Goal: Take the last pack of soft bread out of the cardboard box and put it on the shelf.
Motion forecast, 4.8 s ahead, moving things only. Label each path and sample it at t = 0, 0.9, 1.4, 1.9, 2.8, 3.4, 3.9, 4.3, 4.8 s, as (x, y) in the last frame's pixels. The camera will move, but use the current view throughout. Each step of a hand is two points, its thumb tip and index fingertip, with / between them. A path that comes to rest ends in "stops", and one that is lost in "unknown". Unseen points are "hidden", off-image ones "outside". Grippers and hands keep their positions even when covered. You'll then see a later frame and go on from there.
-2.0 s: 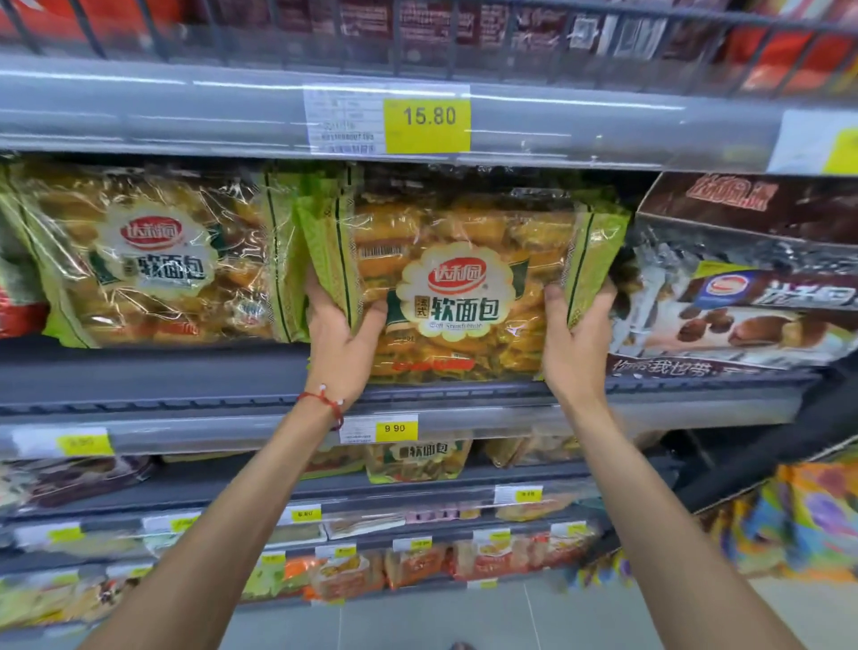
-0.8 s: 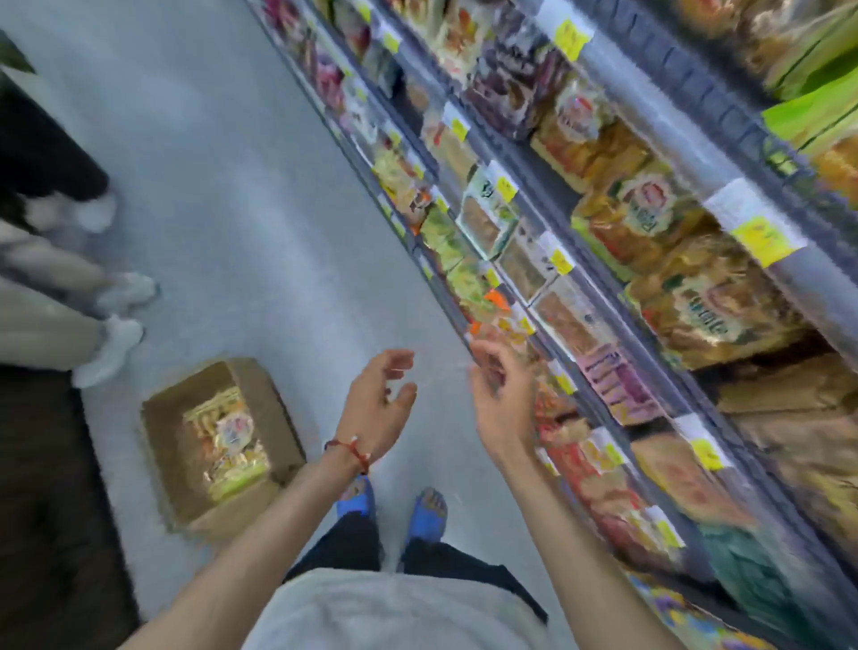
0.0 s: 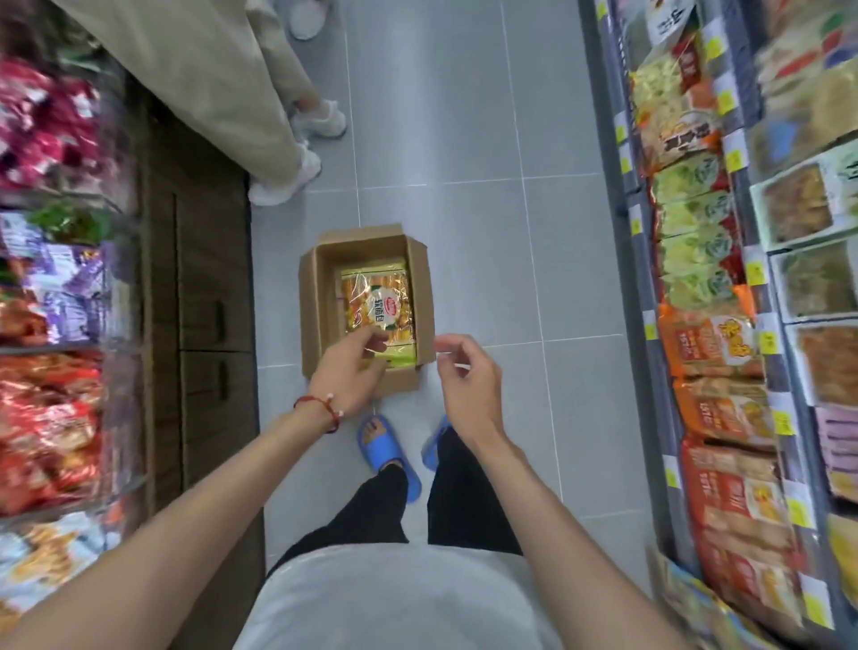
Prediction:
large green-edged soft bread pack: (379, 312) (379, 312) (382, 307) (370, 306) (436, 305) (560, 356) outside outside hidden
left hand: (382, 357)/(390, 336) (344, 303)/(350, 305) (369, 289)/(367, 267) (364, 280)/(355, 271) (402, 272)/(384, 261) (538, 295)/(532, 254) outside outside unknown
right hand: (443, 354)/(432, 342) (384, 326)/(387, 321) (386, 334)/(408, 355) (380, 336)/(408, 347) (460, 341)/(502, 354) (579, 432)/(644, 460) outside outside unknown

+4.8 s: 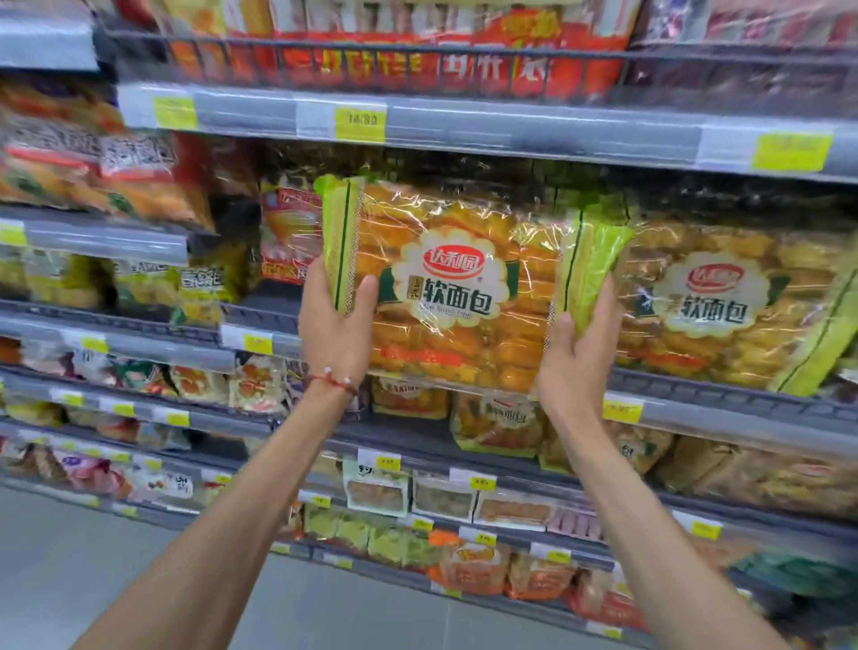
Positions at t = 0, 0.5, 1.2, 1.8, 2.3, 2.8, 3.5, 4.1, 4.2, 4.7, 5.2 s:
large green-edged soft bread pack: (717, 298) (717, 298) (717, 298) (717, 298) (717, 298) (717, 298) (717, 298) (699, 297) (701, 297) (706, 294) (700, 289)
large green-edged soft bread pack: (456, 284) (450, 257) (451, 259) (445, 261) (442, 261) (447, 261) stops
left hand: (370, 277)/(351, 254) (380, 243)/(351, 236) (390, 258)/(360, 235) (429, 218)/(423, 191) (395, 207)/(382, 191) (392, 244)/(357, 231) (444, 271)/(399, 241) (676, 257)/(673, 222) (671, 252)/(660, 220) (674, 292)/(610, 243) (674, 283)/(596, 241)
right hand: (569, 313)/(612, 273) (552, 272)/(581, 238) (545, 280)/(576, 251) (481, 237)/(506, 202) (504, 241)/(540, 199) (495, 280)/(559, 245) (542, 302)/(540, 275) (734, 273)/(767, 234) (760, 268)/(803, 232) (764, 326)/outside (755, 319)/outside

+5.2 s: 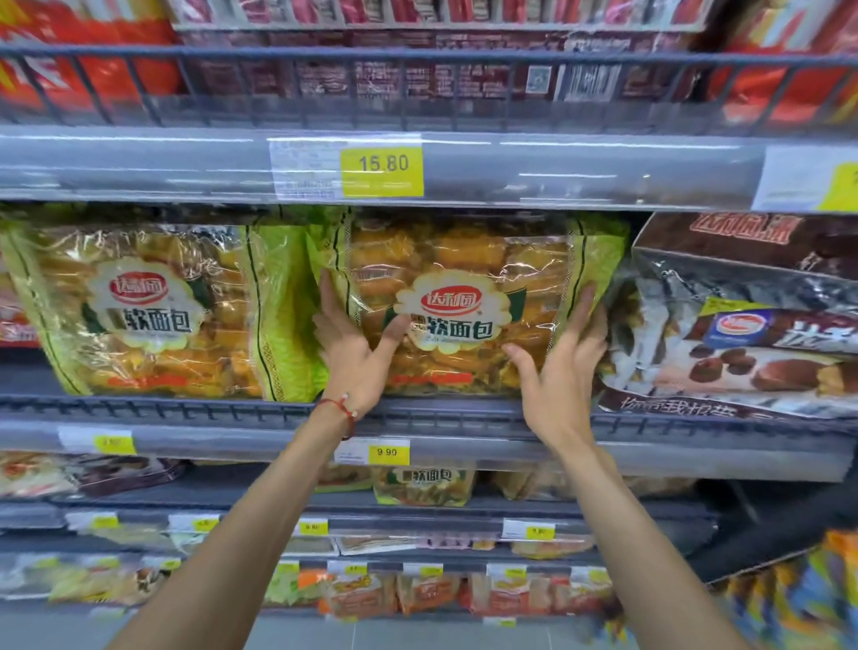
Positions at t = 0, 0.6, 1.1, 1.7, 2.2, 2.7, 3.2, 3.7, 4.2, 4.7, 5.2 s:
large green-edged soft bread pack: (456, 308) (456, 312) (463, 312) (475, 308) (490, 311) (491, 311) (491, 311) hidden hidden hidden hidden
large green-edged soft bread pack: (150, 311) (150, 311) (150, 311) (197, 305) (205, 308) (201, 304) (201, 304) hidden hidden hidden hidden
small soft bread bag with green label: (425, 484) (425, 484) (425, 484) (425, 484) (425, 484) (425, 484) (425, 484) (429, 464) (430, 458) (426, 469) (426, 469)
left hand: (410, 312)/(322, 269) (393, 334)/(330, 283) (185, 313)/(134, 286) (267, 379)/(262, 388) (277, 395)/(270, 365) (187, 397)/(171, 375) (347, 500)/(344, 485) (378, 454)/(372, 455) (395, 488)/(375, 474) (341, 493)/(329, 481) (273, 436)/(264, 430)
right hand: (508, 337)/(595, 287) (496, 364)/(562, 317) (432, 312)/(510, 312) (438, 286)/(511, 296) (437, 291)/(506, 297) (403, 420)/(420, 397) (438, 522)/(445, 502) (463, 464)/(469, 454) (453, 490)/(474, 467) (411, 529)/(423, 512) (329, 449)/(353, 433)

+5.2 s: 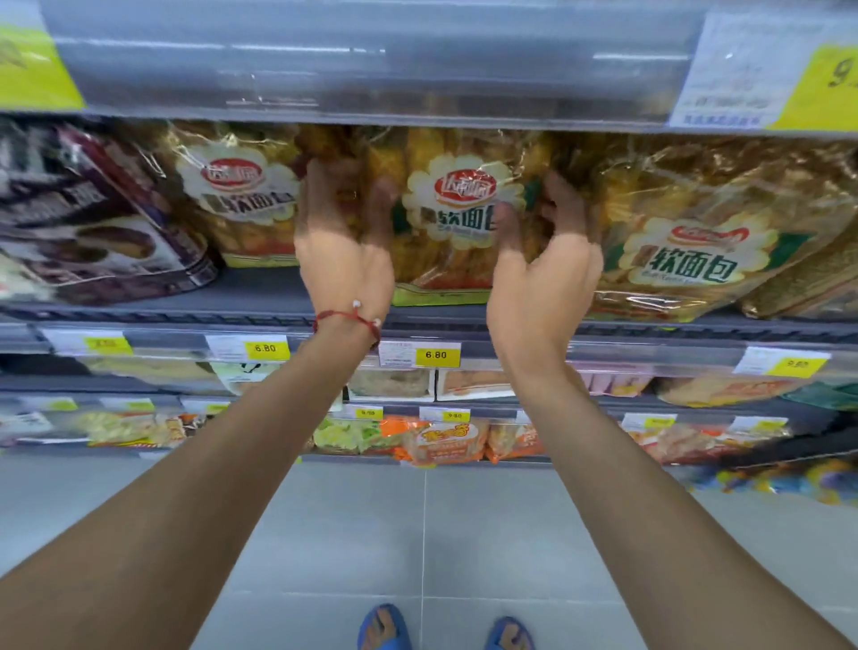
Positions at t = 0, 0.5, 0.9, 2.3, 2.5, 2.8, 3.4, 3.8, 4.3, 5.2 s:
small soft bread bag with green label: (697, 239) (697, 239) (697, 239) hidden (685, 227) (643, 252) stops
small soft bread bag with green label: (459, 214) (446, 213) (455, 210) hidden (459, 195) (467, 200) stops
small soft bread bag with brown label: (241, 194) (241, 194) (241, 194) (241, 194) (241, 194) (241, 194) (251, 185) (255, 188) (260, 184) (267, 163)
left hand: (385, 172)/(359, 173) (366, 197)/(356, 187) (385, 250)/(364, 216) unknown
right hand: (504, 197)/(541, 174) (531, 219)/(544, 197) (510, 252)/(548, 218) unknown

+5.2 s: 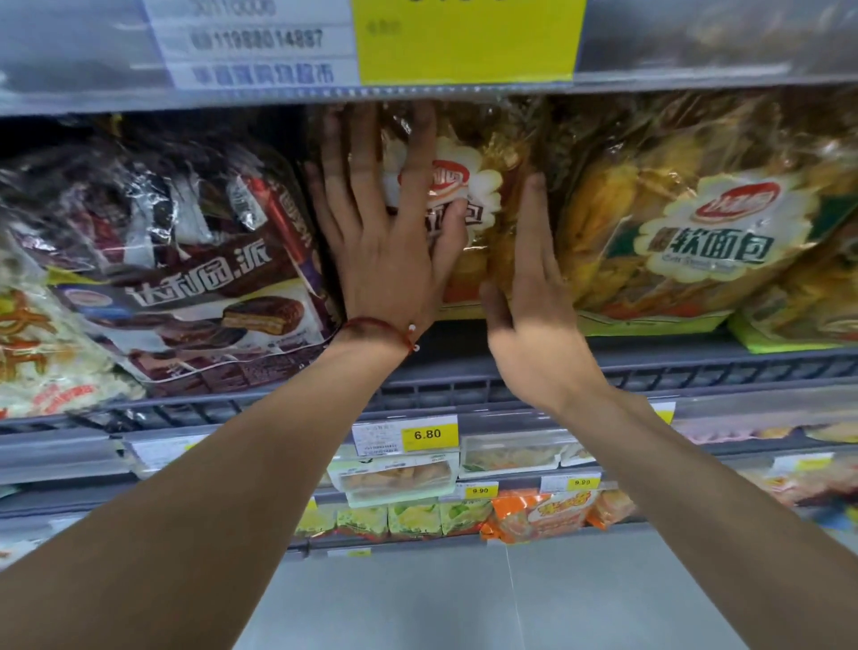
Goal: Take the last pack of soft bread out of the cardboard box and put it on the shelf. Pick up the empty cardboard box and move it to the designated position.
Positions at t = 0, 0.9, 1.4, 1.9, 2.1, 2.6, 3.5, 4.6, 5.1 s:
small soft bread bag with green label: (711, 221) (711, 221) (711, 221) (689, 235) (684, 247) (670, 256) (670, 256) hidden hidden
small soft bread bag with brown label: (436, 208) (430, 219) (441, 232) (445, 233) (457, 248) (441, 281) (441, 281) hidden hidden
left hand: (454, 187)/(411, 121) (445, 194)/(405, 135) (446, 207)/(411, 158) (447, 207)/(409, 161) (444, 241)/(415, 191) (612, 463)/(594, 348) outside unknown
right hand: (495, 282)/(537, 180) (498, 270)/(508, 205) (560, 276)/(603, 214) (593, 222)/(691, 195) (591, 274)/(666, 223) outside/(843, 456) unknown

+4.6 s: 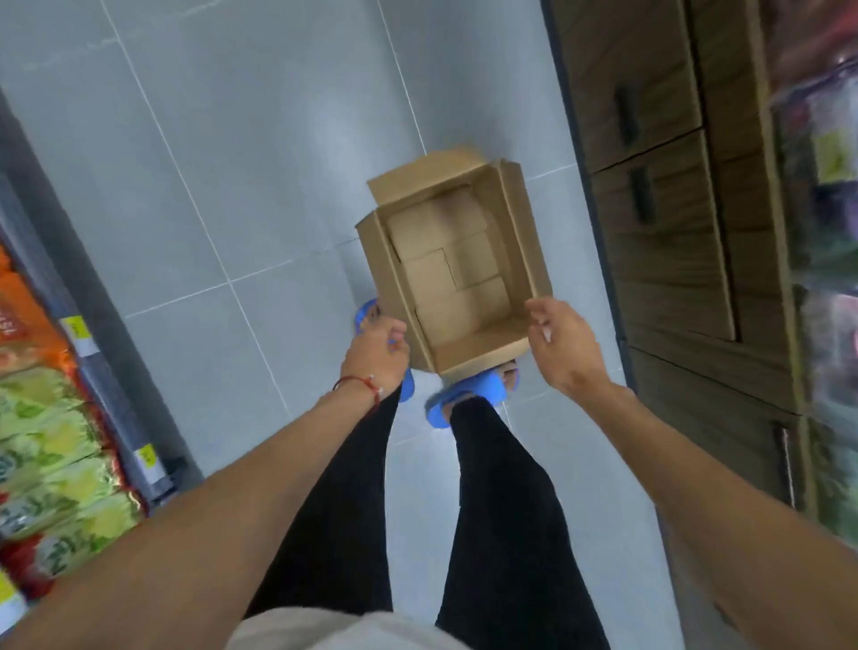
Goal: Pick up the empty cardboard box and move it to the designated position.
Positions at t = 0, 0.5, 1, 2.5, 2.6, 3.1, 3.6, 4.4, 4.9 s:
open cardboard box: (453, 265) (454, 261) (472, 281) outside outside outside outside outside outside
left hand: (397, 342)/(407, 332) (423, 311)/(397, 277) (414, 320)/(401, 266) outside outside outside outside outside outside
right hand: (541, 327)/(529, 307) (524, 276)/(539, 239) (547, 301)/(553, 258) outside outside outside outside outside outside

